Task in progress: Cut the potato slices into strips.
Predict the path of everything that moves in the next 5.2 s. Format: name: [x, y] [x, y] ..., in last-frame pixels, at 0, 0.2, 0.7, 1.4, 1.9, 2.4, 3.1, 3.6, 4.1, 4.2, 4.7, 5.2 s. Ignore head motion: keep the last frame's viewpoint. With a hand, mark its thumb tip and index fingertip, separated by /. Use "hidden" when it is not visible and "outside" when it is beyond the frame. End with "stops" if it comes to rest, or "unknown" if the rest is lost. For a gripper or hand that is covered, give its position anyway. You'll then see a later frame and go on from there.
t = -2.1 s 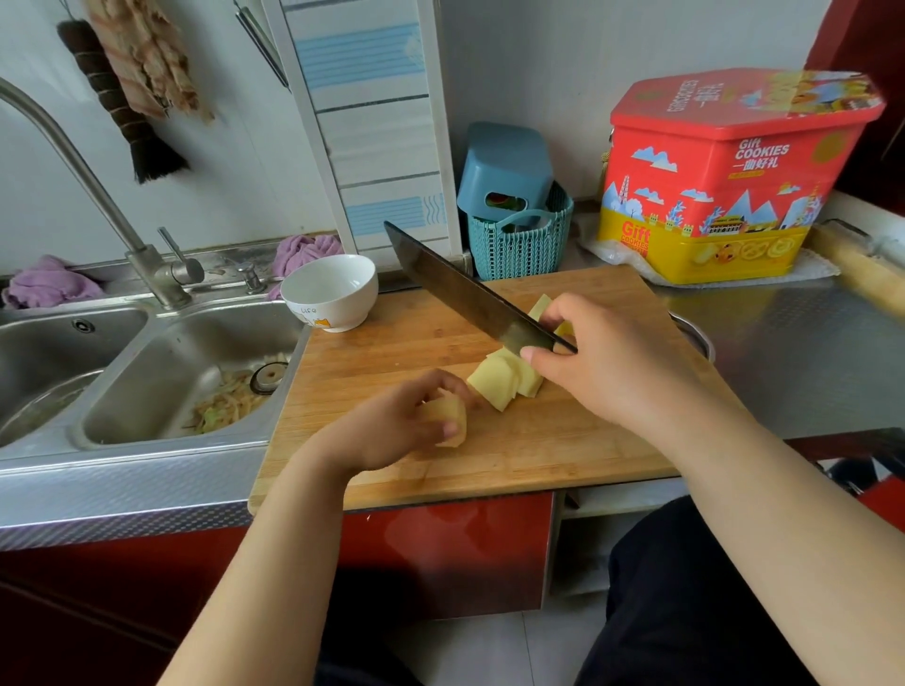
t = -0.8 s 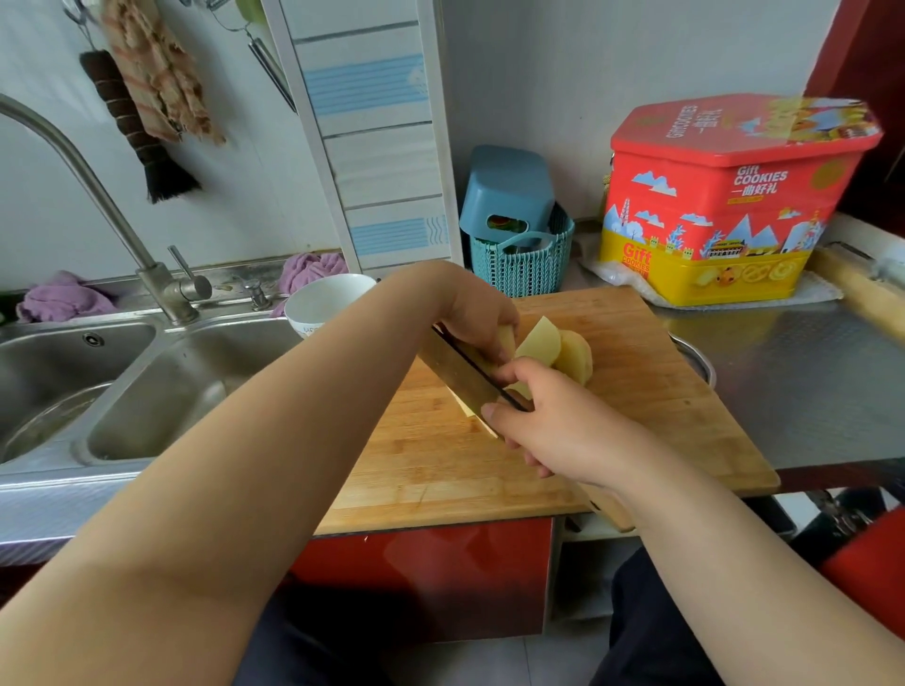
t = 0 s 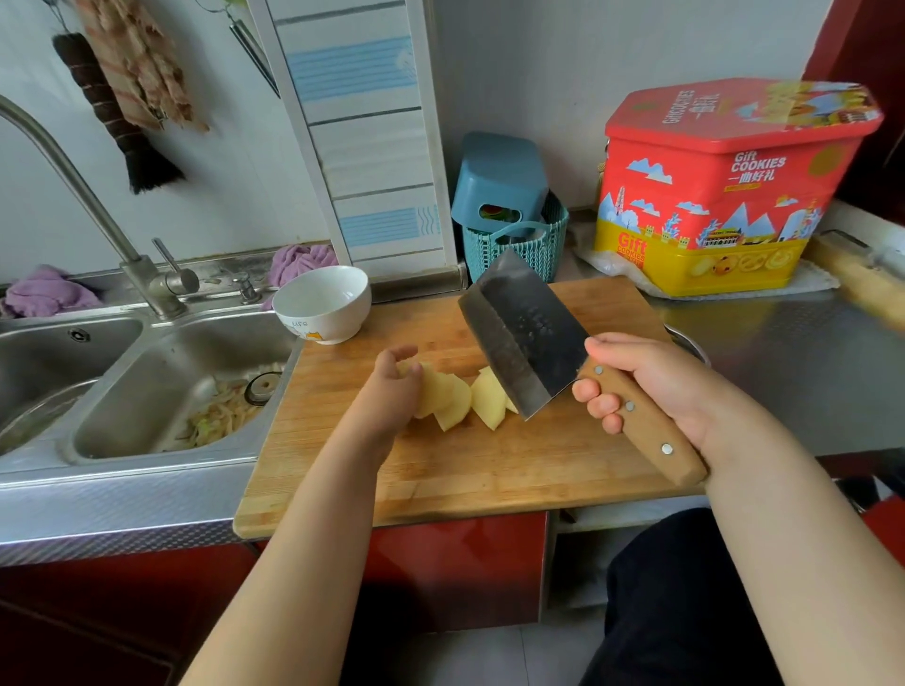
cleaver with wooden handle: [554, 354] [553, 345] [579, 329] [596, 333] [607, 326] [587, 326] [481, 392] [472, 389] [455, 384] [458, 385] [436, 389] [433, 382]
small bunch of potato slices or strips: [438, 395] [439, 393] [455, 399] [511, 386] [510, 387] [488, 383] [409, 432] [415, 423] [423, 424] [419, 426] [407, 411] [412, 417]
left hand: [416, 360]/[416, 344] [437, 363]/[433, 343] [470, 432]/[460, 353] [526, 419]/[504, 345] [512, 427]/[513, 364] [494, 411]/[500, 361] [403, 465]/[417, 404] [429, 459]/[396, 391] [446, 461]/[427, 366] [430, 464]/[426, 369] [422, 434]/[402, 368] [420, 425]/[403, 385]
right hand: [576, 344]/[583, 353] [576, 336]/[582, 345] [600, 321]/[601, 331] [617, 324]/[613, 332] [627, 321]/[620, 327] [606, 320]/[601, 330] [482, 379]/[483, 401] [475, 383]/[479, 404] [457, 376]/[459, 394] [461, 375]/[463, 395] [442, 380]/[454, 407] [443, 377]/[454, 402]

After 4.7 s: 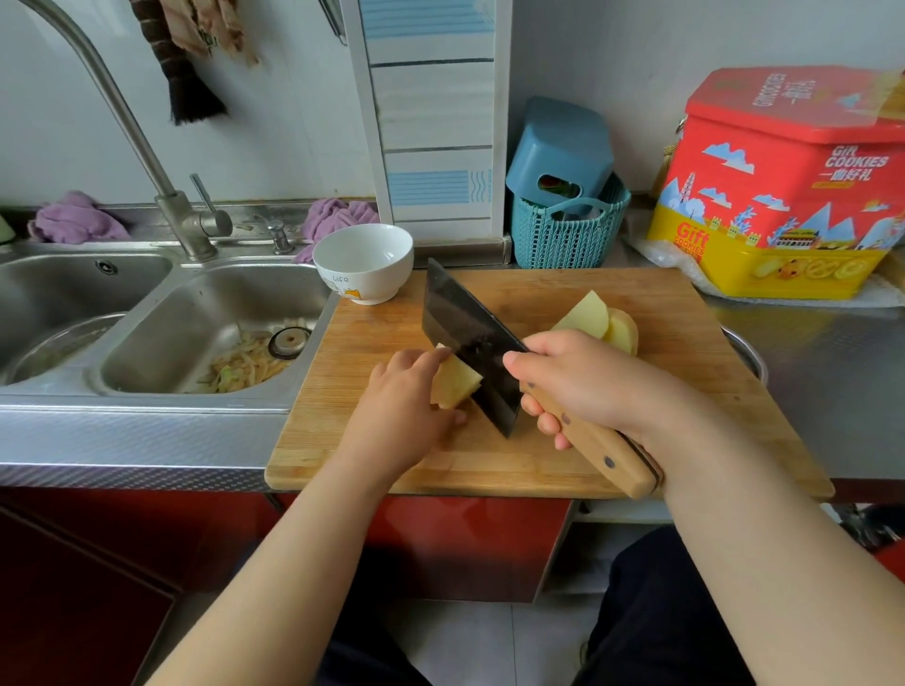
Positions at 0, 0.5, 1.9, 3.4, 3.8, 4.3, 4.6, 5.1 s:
cleaver with wooden handle: [492, 361] [489, 353] [467, 345] [467, 351] [478, 339] [461, 337] [460, 356] [473, 341]
small bunch of potato slices or strips: [451, 380] [454, 388] [450, 395] [461, 402] [458, 399] stops
left hand: [461, 406]/[446, 336] [460, 397]/[444, 354] [473, 420]/[453, 372] [451, 382]/[448, 374] [443, 376]/[441, 375] [444, 378]/[440, 376] [444, 379]/[438, 376] [432, 383]/[434, 385]
right hand: [500, 352]/[509, 381] [500, 350]/[511, 377] [467, 371]/[501, 379] [503, 367]/[515, 382] [514, 352]/[524, 370] [497, 346]/[516, 372] [495, 373]/[509, 389] [505, 354]/[522, 375]

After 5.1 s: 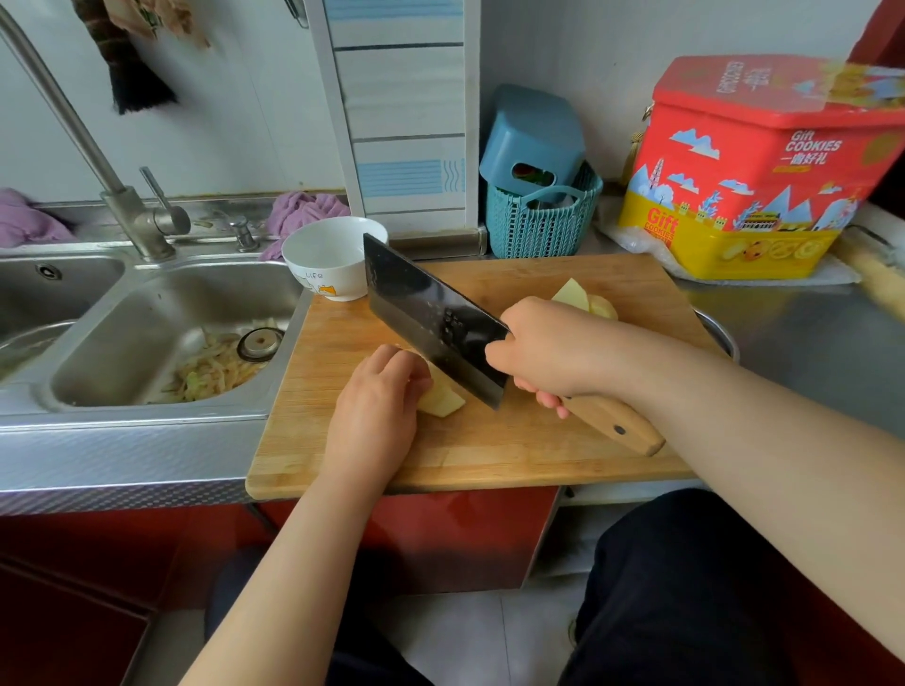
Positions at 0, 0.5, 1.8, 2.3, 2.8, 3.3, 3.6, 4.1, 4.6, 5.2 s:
cleaver with wooden handle: [460, 334] [444, 339] [445, 343] [446, 362] [452, 338] [438, 359] [439, 366] [463, 347] [442, 359] [459, 364]
right hand: [493, 346]/[510, 367] [478, 342]/[496, 363] [479, 350]/[490, 366] [485, 376]/[503, 394] [491, 346]/[507, 372] [476, 360]/[493, 386] [476, 379]/[491, 392] [499, 360]/[506, 379] [474, 363]/[489, 388] [493, 369]/[500, 384]

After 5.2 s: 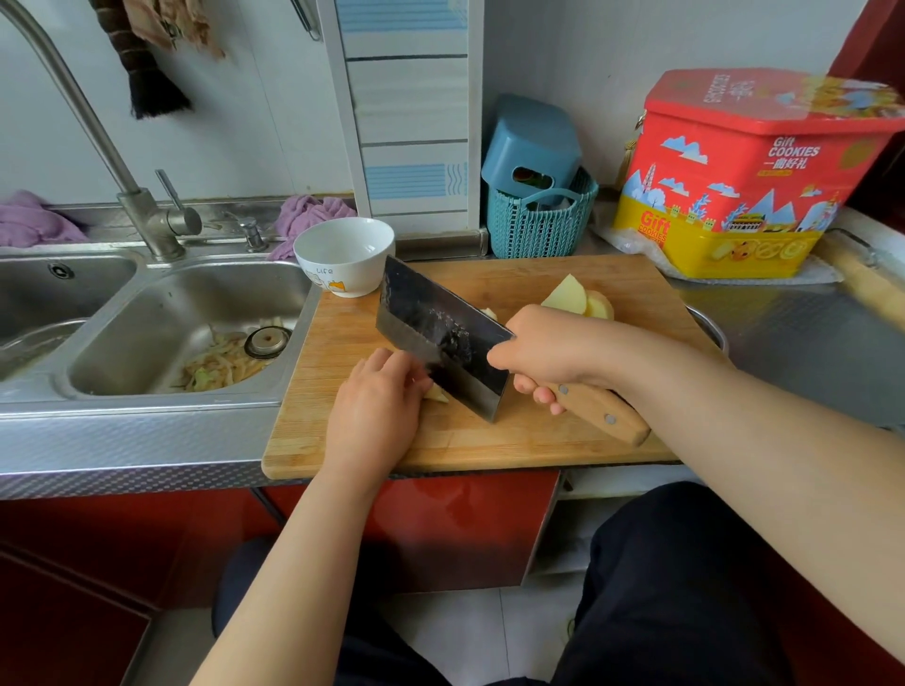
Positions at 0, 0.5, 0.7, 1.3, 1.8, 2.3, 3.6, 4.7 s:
cleaver with wooden handle: [465, 349] [446, 345] [443, 345] [449, 364] [447, 370] [441, 364] [435, 365] [404, 405]
small bunch of potato slices or strips: [433, 392] [431, 393] [430, 394] [425, 386] [425, 386] [425, 386] [449, 370] [427, 372]
left hand: [421, 378]/[415, 378] [412, 379]/[415, 381] [410, 380]/[413, 383] [413, 312]/[410, 294] [451, 312]/[446, 309] [456, 335]/[456, 332] [413, 343]/[436, 360] [408, 348]/[422, 356]
right hand: [497, 354]/[503, 368] [481, 349]/[493, 369] [475, 350]/[492, 373] [469, 361]/[489, 376] [455, 369]/[461, 380] [459, 360]/[451, 374] [444, 382]/[448, 375] [419, 440]/[420, 416]

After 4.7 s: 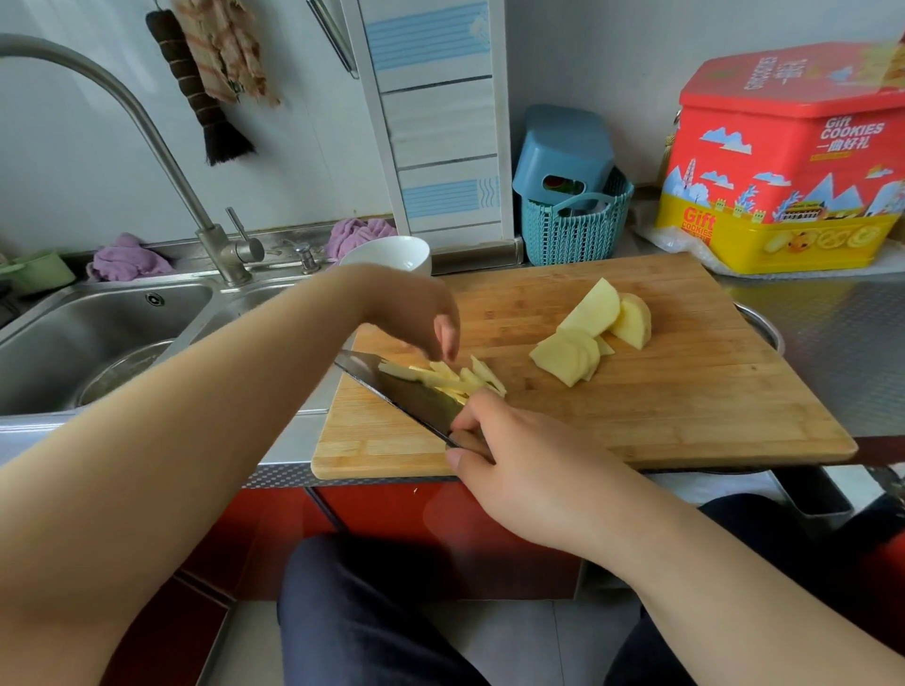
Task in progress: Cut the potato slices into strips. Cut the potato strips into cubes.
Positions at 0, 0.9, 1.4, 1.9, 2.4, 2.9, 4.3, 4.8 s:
cleaver with wooden handle: [427, 410] [404, 436] [449, 383] [533, 346] [527, 346] [544, 346] [543, 334] [528, 342]
left hand: [438, 357]/[452, 364] [396, 376]/[400, 372] [349, 193]/[356, 187] [418, 384]/[393, 338] [418, 343]/[400, 326] [466, 333]/[478, 339] [538, 402]/[490, 337] [473, 418]/[446, 325]
right hand: [441, 442]/[444, 421] [422, 488]/[426, 452] [473, 413]/[469, 395] [552, 353]/[544, 330] [545, 352]/[536, 332] [565, 345]/[558, 325] [565, 330]/[556, 311] [548, 339]/[540, 320]

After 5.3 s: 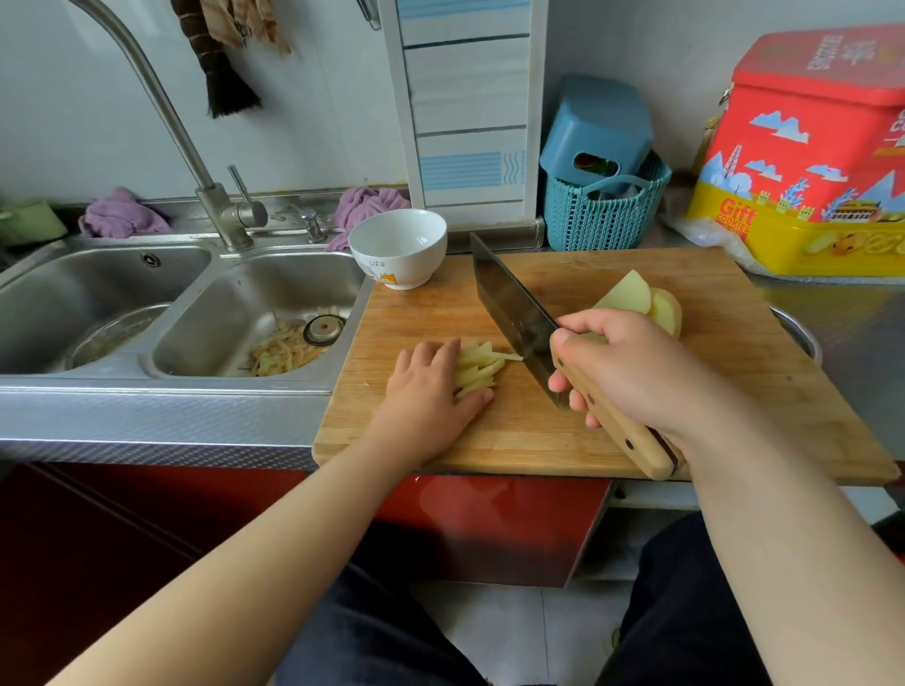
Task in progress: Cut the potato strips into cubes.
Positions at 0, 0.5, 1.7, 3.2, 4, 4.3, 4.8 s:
cleaver with wooden handle: [534, 334] [553, 333] [519, 336] [529, 331] [531, 315] [510, 335] [532, 333]
small bunch of potato slices or strips: [472, 368] [490, 361] [472, 357] [471, 352] [468, 351] [474, 359] [470, 363]
left hand: [492, 387]/[457, 329] [499, 369]/[478, 339] [490, 378]/[470, 332] [480, 375]/[454, 326] [475, 368]/[466, 349] stops
right hand: [552, 331]/[548, 311] [575, 330]/[566, 307] [543, 332]/[527, 314] [550, 319]/[538, 336] [553, 327]/[562, 347] [535, 344]/[556, 360] [558, 339]/[558, 344]

